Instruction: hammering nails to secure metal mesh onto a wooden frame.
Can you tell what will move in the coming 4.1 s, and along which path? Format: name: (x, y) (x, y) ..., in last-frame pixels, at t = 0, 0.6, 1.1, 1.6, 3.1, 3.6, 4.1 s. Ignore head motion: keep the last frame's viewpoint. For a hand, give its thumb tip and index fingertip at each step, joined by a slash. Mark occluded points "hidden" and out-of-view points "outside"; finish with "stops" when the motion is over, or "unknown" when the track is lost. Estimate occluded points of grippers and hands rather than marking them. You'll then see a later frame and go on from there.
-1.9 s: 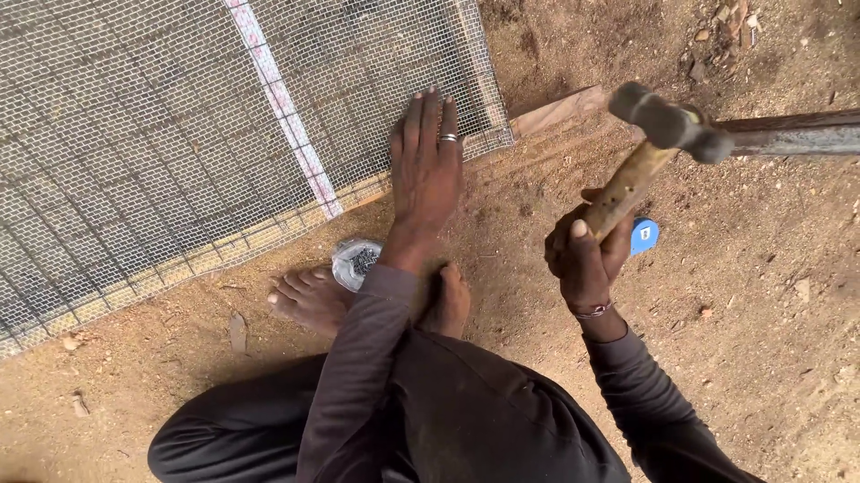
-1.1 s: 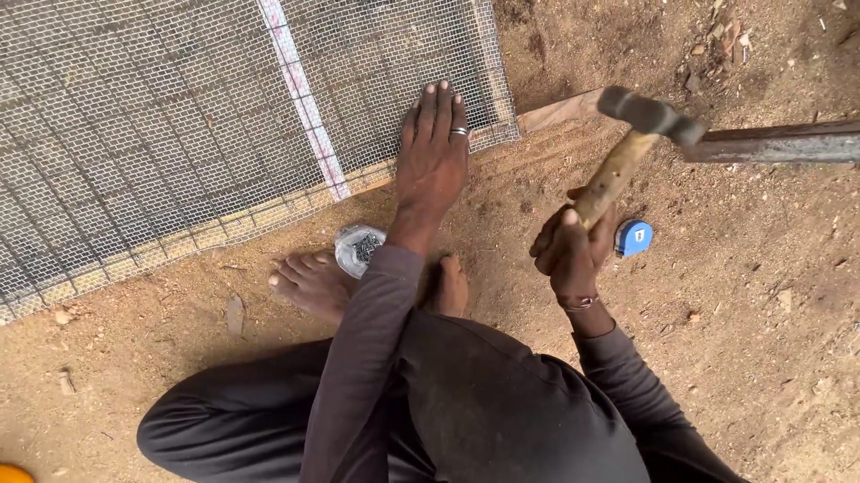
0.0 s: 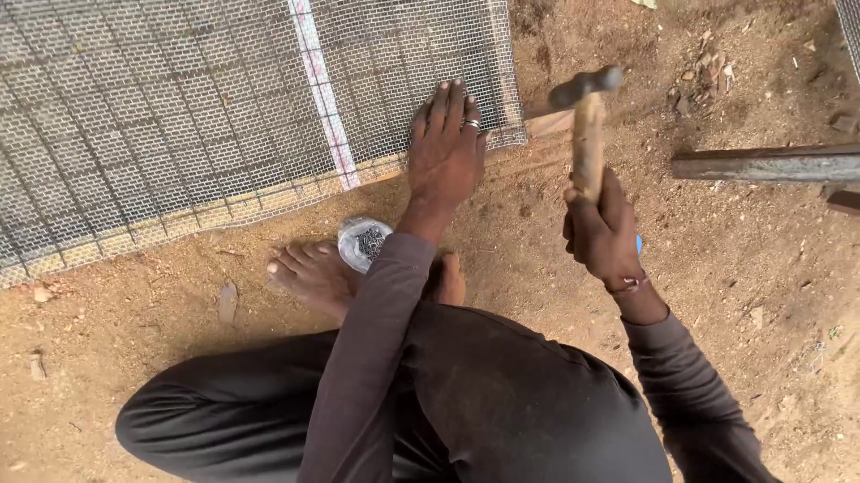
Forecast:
wooden-handled hammer: (589, 134) (548, 165) (568, 162) (533, 196) (561, 231) stops
wooden frame covered with metal mesh: (228, 87) (228, 87) (228, 87) (228, 87) (175, 36) (207, 58) (252, 79)
left hand: (487, 135)/(468, 99) (489, 134)/(472, 99) (480, 136)/(467, 102) (344, 201)/(325, 171) unknown
right hand: (563, 192)/(567, 193) (557, 205)/(565, 193) (538, 209)/(547, 209) (559, 224)/(577, 207) (560, 108)/(586, 134) (569, 79)/(583, 104) (328, 284)/(306, 274)

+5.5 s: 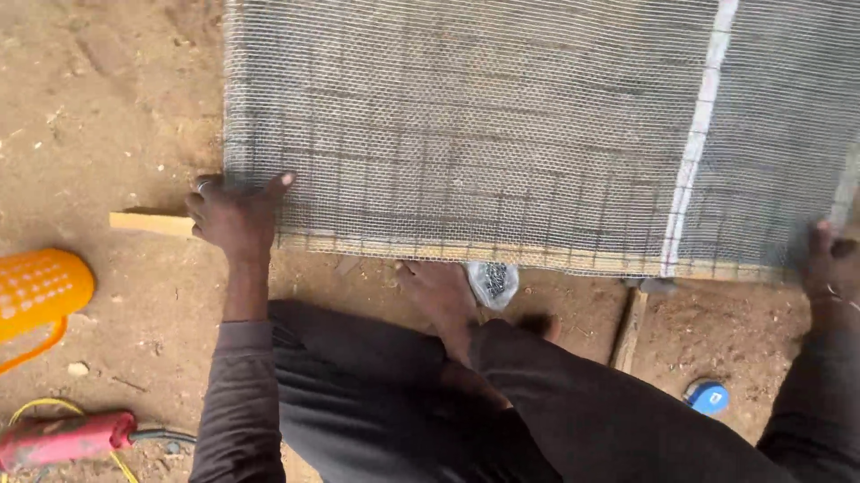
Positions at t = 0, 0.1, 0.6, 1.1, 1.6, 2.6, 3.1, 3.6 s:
wooden frame covered with metal mesh: (537, 101) (549, 94) (497, 105) (548, 84) (655, 92) (576, 85) stops
left hand: (291, 182)/(217, 181) (290, 181)/(213, 181) (272, 267)/(221, 278) (272, 225)/(210, 226) (340, 187)/(262, 177) (483, 274)/(470, 262) (495, 274)/(498, 270) (509, 262)/(506, 254)
right hand: (397, 266)/(400, 273) (500, 240)/(502, 251) (834, 182)/(840, 214) (834, 241)/(841, 265) (486, 302)/(488, 289) (514, 441)/(507, 430) unknown

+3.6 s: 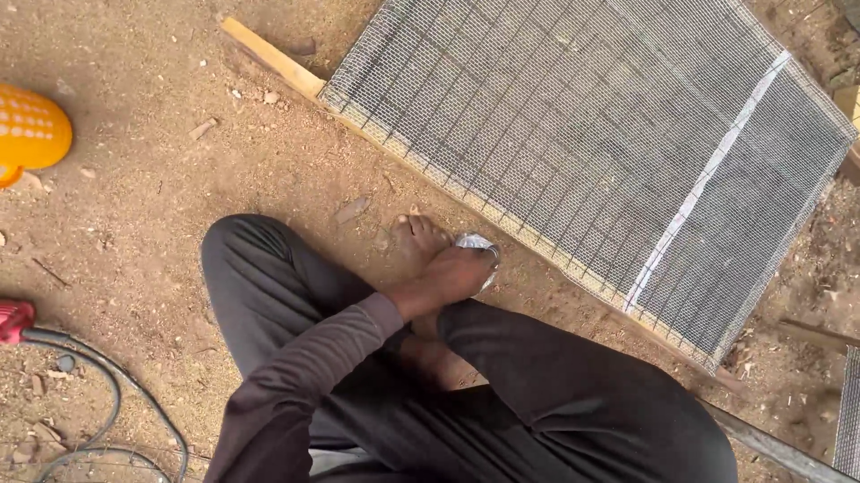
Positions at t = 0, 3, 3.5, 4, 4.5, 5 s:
wooden frame covered with metal mesh: (598, 141) (562, 49) (565, 71) (559, 39) outside outside
left hand: (493, 268)/(490, 261) outside unknown
right hand: (582, 457)/(598, 441) (410, 79)/(427, 63) (397, 240)/(397, 240) (419, 224)/(410, 216) (409, 206)/(420, 211) (415, 221)/(427, 224)

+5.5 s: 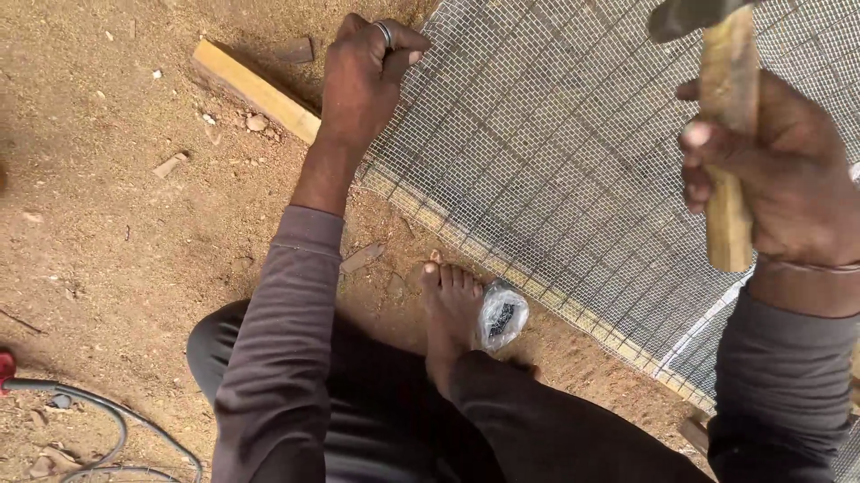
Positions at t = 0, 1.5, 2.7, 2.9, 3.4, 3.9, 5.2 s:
wooden-handled hammer: (728, 101) (574, 45) (479, 78) (582, 67) (507, 56) (464, 41) (647, 29)
left hand: (414, 52)/(423, 50) (379, 47)/(346, 15) (391, 133)/(361, 80) (394, 131)/(366, 83) (394, 126)/(363, 76) (391, 124)/(359, 74) (391, 119)/(361, 74)
right hand: (696, 124)/(690, 95) (508, 139)/(522, 67) (469, 135)/(468, 109) (538, 115)/(534, 77) (494, 71)/(485, 62) (474, 61)/(463, 86) (533, 115)/(536, 91)

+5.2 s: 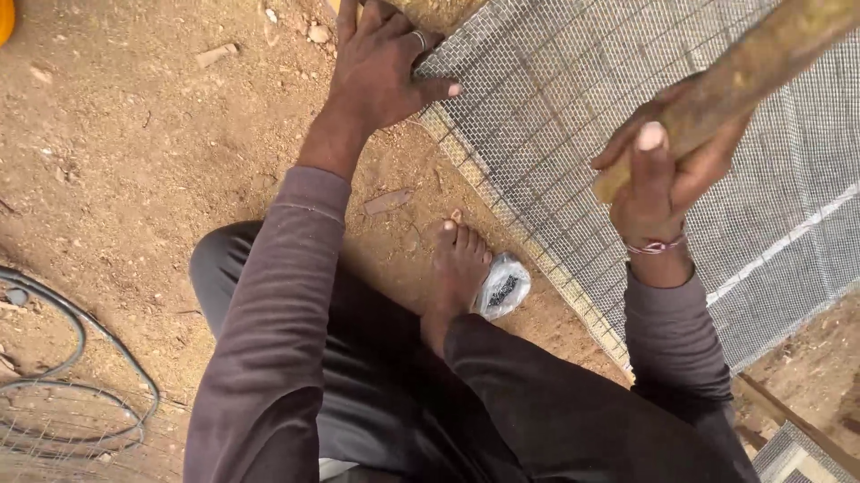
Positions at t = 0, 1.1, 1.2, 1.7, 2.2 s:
wooden-handled hammer: (752, 70) (738, 42) (746, 30) (694, 20) (701, 19)
left hand: (461, 95)/(437, 43) (492, 308)/(495, 299) (495, 308)/(497, 297) (486, 298)/(499, 288) (514, 318)/(507, 312)
right hand: (621, 123)/(624, 102) (682, 61)/(737, 41) (702, 48)/outside (663, 39)/(714, 14) (667, 40)/(725, 13)

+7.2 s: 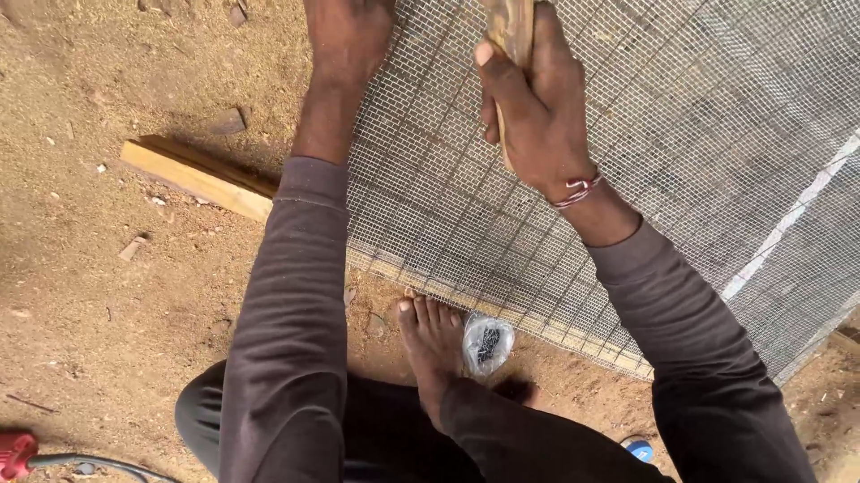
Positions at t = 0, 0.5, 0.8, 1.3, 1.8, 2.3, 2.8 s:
wooden-handled hammer: (511, 27) (527, 14) (514, 5) (465, 2) outside outside outside
left hand: outside (498, 70)/outside (491, 60)/outside (500, 67)/(466, 22) (533, 71)/(452, 11) (534, 68)/outside (377, 57)/(328, 16)
right hand: (486, 46)/(491, 26) (494, 32)/(499, 12) (486, 29)/(492, 23) (456, 35)/(451, 6) outside outside outside

